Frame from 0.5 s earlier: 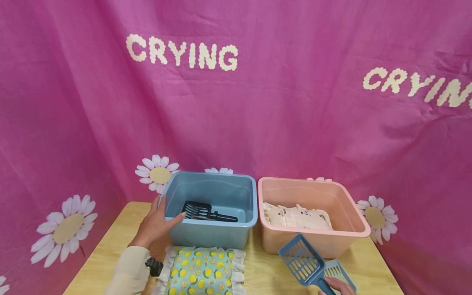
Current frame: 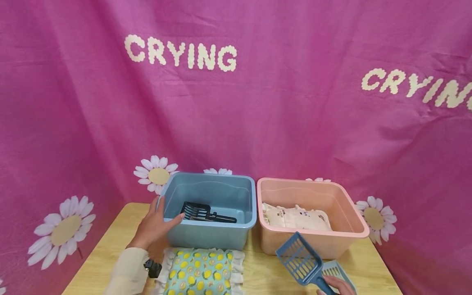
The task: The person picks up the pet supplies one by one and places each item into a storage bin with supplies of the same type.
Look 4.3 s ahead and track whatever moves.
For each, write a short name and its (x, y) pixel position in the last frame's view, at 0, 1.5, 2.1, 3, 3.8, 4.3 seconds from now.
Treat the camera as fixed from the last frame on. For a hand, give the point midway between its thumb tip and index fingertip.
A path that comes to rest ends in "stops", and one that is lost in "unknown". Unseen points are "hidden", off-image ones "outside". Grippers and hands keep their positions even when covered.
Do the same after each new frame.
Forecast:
dark blue litter scoop: (305, 265) (286, 230) (271, 225) (263, 215) (258, 204) (254, 199)
right hand: (318, 276) (300, 241) (286, 233) (278, 223) (273, 214) (270, 209)

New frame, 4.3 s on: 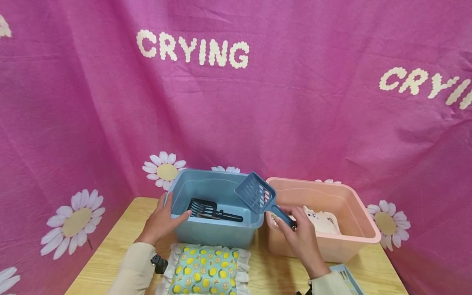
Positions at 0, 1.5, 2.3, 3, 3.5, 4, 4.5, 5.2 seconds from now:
dark blue litter scoop: (263, 199) (236, 192) (225, 185) (219, 196) (219, 201) (219, 206) (218, 209) hidden
right hand: (278, 210) (253, 199) (244, 193) (236, 199) (235, 201) (236, 204) stops

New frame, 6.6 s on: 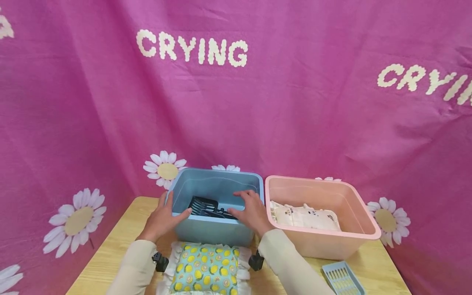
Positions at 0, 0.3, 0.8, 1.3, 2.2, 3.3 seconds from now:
right hand: (234, 200) (235, 198) (242, 198) (255, 199) (298, 219) (339, 253)

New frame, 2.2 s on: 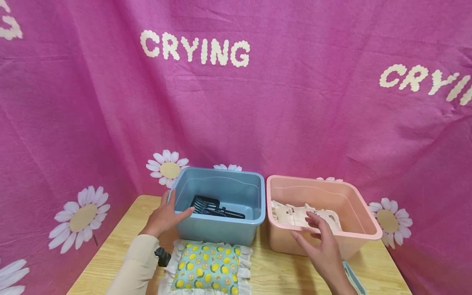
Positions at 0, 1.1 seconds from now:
right hand: (299, 218) (340, 253)

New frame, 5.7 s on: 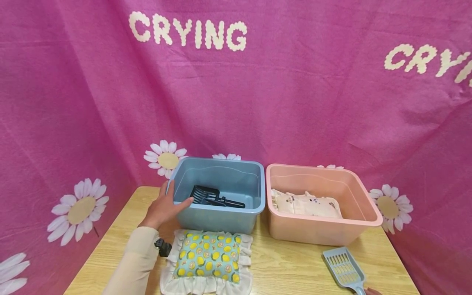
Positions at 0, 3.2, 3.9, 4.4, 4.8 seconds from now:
light blue litter scoop: hidden hidden (338, 244) (326, 230) (313, 224)

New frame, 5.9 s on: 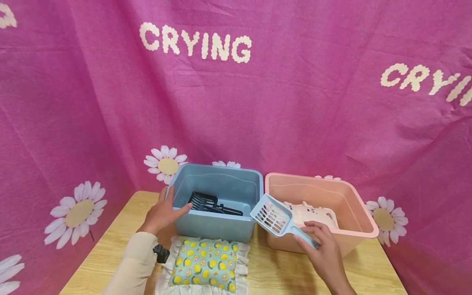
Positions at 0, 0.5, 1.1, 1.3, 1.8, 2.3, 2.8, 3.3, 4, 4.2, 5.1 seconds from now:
light blue litter scoop: (280, 220) (271, 212) (257, 206) (252, 201) (242, 198) (233, 191) (224, 190) (221, 195) (220, 200) (220, 201) (215, 210)
right hand: (297, 231) (288, 222) (274, 214) (269, 210) (260, 205) (250, 197) (240, 195) (237, 197) (237, 200) stops

